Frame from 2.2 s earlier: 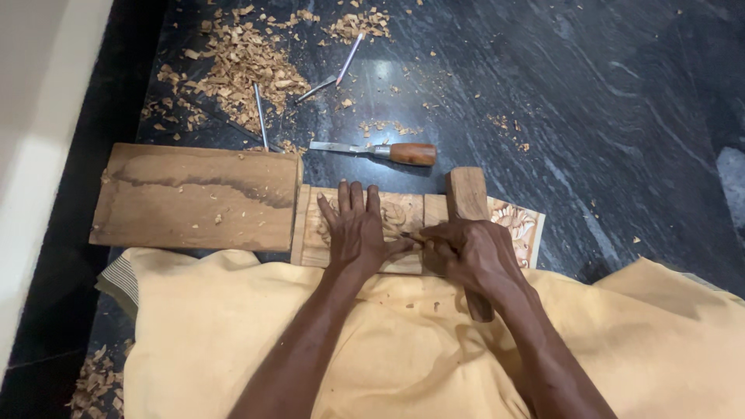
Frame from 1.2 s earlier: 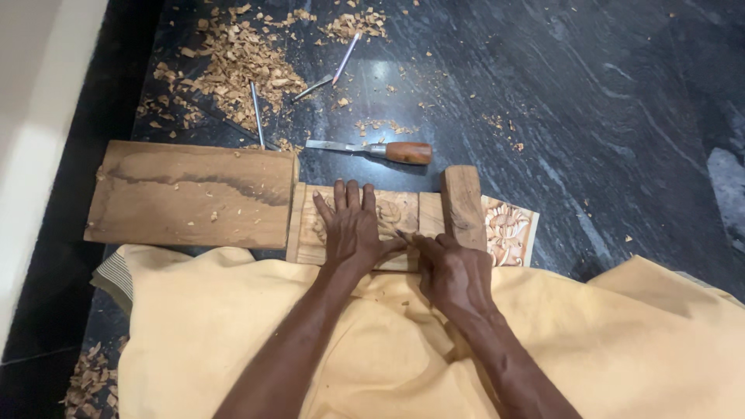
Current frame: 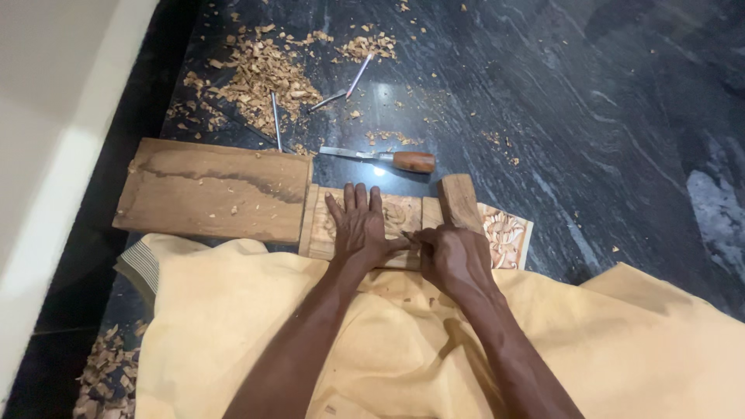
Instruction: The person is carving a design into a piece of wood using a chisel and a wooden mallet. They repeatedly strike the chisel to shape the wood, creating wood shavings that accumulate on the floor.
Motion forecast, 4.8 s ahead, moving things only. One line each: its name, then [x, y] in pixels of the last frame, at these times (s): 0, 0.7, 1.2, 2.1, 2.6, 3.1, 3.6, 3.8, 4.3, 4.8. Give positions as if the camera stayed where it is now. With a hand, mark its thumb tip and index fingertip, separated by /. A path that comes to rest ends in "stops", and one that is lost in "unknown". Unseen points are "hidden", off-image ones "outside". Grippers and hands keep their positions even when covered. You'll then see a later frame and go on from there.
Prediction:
right hand: [426, 245]/[416, 236] [425, 253]/[413, 236] [432, 255]/[424, 238] [437, 248]/[426, 237] [430, 246]/[420, 231] [415, 259]/[409, 242] [428, 250]/[427, 238] [430, 246]/[426, 238] [422, 250]/[420, 239] [424, 249]/[426, 240]

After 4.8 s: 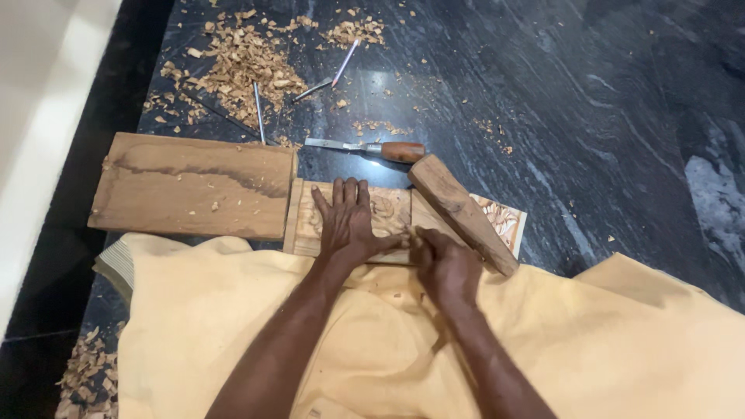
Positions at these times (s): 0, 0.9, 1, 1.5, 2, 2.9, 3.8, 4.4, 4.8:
thin wooden-handled carving gouge: [413, 236] [399, 230] [398, 228] [403, 233] [400, 230] [405, 231] [403, 227] [412, 231] [409, 232]

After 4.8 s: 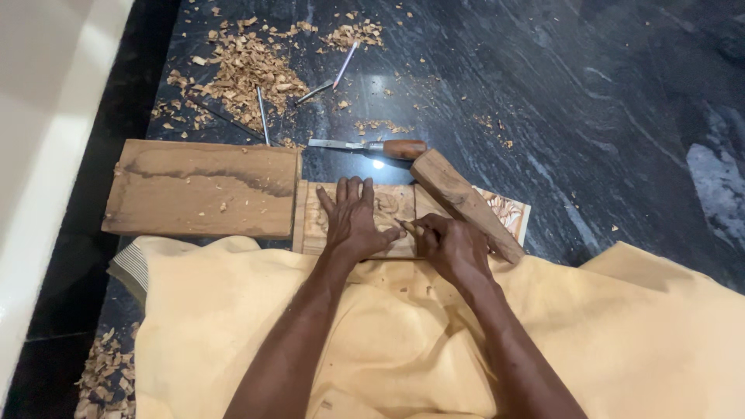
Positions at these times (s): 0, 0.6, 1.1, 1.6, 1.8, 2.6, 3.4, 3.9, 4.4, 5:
thin wooden-handled carving gouge: [413, 228] [404, 229] [488, 144] [488, 185] stops
flat chisel with reddish-brown handle: [372, 145] [372, 145] [372, 145] [372, 145] [369, 147] [485, 254] [461, 255] [461, 254] [449, 268] [455, 249]
left hand: [401, 236]/[364, 179] [396, 234]/[362, 179] [401, 239]/[362, 178] [403, 244]/[363, 182] [400, 236]/[365, 182] [407, 247]/[349, 177] [410, 253]/[351, 185] stops
right hand: [424, 231]/[418, 225] [405, 236]/[406, 232] [495, 157]/[492, 143] [408, 152]/[409, 135] [382, 148]/[377, 143] [478, 273]/[487, 240] [468, 272]/[460, 248] [468, 270]/[460, 250] [449, 285]/[447, 262] [466, 269]/[455, 247]

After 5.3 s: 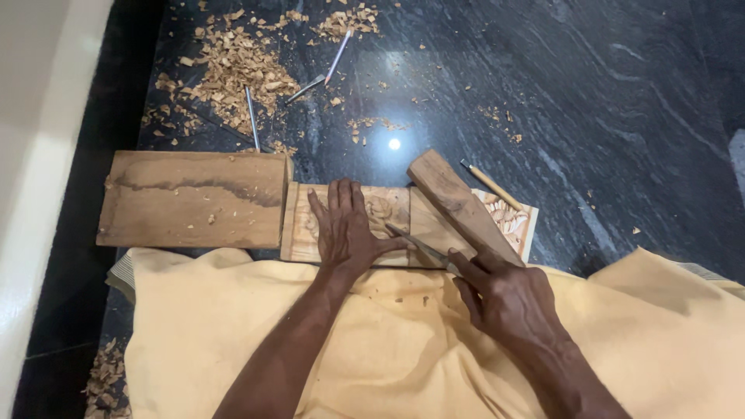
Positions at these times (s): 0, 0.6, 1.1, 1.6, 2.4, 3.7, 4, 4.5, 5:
flat chisel with reddish-brown handle: [451, 265] [438, 277] [443, 253] [440, 244] [474, 273] [472, 275] [469, 275] [581, 173] [559, 164]
left hand: [411, 246]/[353, 180] [415, 249]/[354, 179] [422, 250]/[358, 178] [428, 247]/[362, 175] [429, 251]/[366, 174] [401, 230]/[366, 172] [357, 200]/[343, 169] [355, 207]/[339, 181] [353, 195]/[329, 166]
right hand: [461, 280]/[454, 255] [442, 293]/[443, 262] [476, 286]/[459, 260] [470, 276]/[456, 254] [477, 285]/[472, 265] [472, 286]/[475, 270] [468, 284]/[470, 268] [581, 185]/[588, 172] [546, 165]/[562, 147]

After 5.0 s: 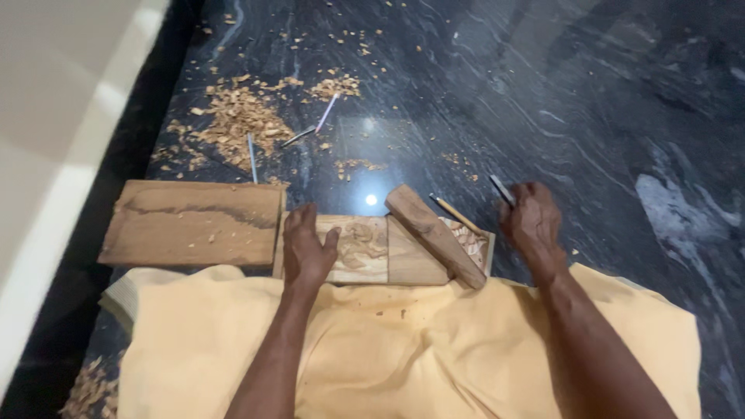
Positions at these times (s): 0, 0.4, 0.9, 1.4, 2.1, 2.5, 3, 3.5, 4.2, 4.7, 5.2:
thin wooden-handled carving gouge: [456, 215] [456, 215] [449, 209] [458, 198] [463, 206] stops
flat chisel with reddish-brown handle: [512, 203] [526, 222] stops
left hand: [335, 230]/[314, 205] [352, 274]/[328, 212] [320, 237]/[304, 212] [300, 229]/[297, 212] [294, 171]/[290, 161] [212, 157]/[209, 153] [274, 182]/[272, 169] [364, 327]/[369, 313] [169, 295]/[167, 288] [134, 348]/[124, 322] [121, 321]/[102, 303]
right hand: [502, 205]/[514, 190] [416, 231]/[418, 214] [460, 211]/[466, 204] [463, 199]/[465, 198] [461, 241]/[471, 229] [470, 229]/[474, 224] [473, 271]/[483, 266] [457, 304]/[462, 286] [545, 273]/[552, 259] [586, 262]/[595, 247] [557, 256]/[566, 243]

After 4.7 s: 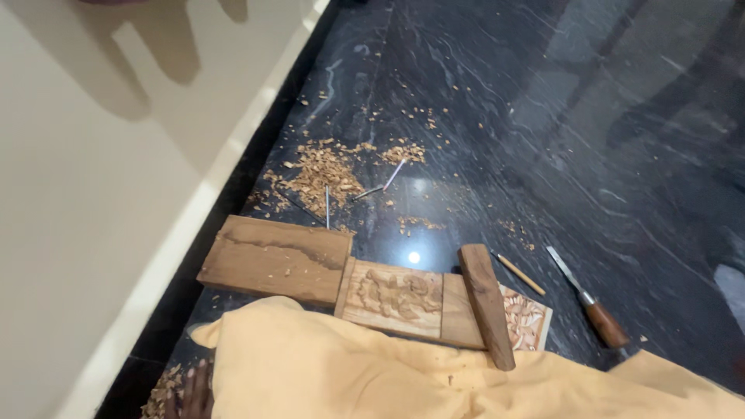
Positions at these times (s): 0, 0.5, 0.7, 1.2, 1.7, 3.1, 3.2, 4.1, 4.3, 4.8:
thin wooden-handled carving gouge: [519, 274] [519, 274] [519, 274] [519, 274] [519, 274] [509, 270] [522, 262] [379, 221] [386, 225] [422, 239]
left hand: [193, 365]/[189, 339] [190, 336]/[179, 317] [176, 341]/[163, 323] [331, 298]/[338, 277] [354, 302]/[360, 278] [363, 270]/[364, 257] [369, 277]/[370, 260] [390, 239]/[391, 236] [398, 245]/[396, 239] [427, 260]/[430, 260]
right hand: [657, 355]/[668, 340] [622, 344]/[633, 330] [603, 332]/[614, 319] [579, 325]/[592, 311] [589, 338]/[603, 322] [510, 282]/[515, 274] [522, 286]/[529, 274] [518, 292]/[529, 287] [490, 328]/[516, 315] [474, 332]/[508, 308]

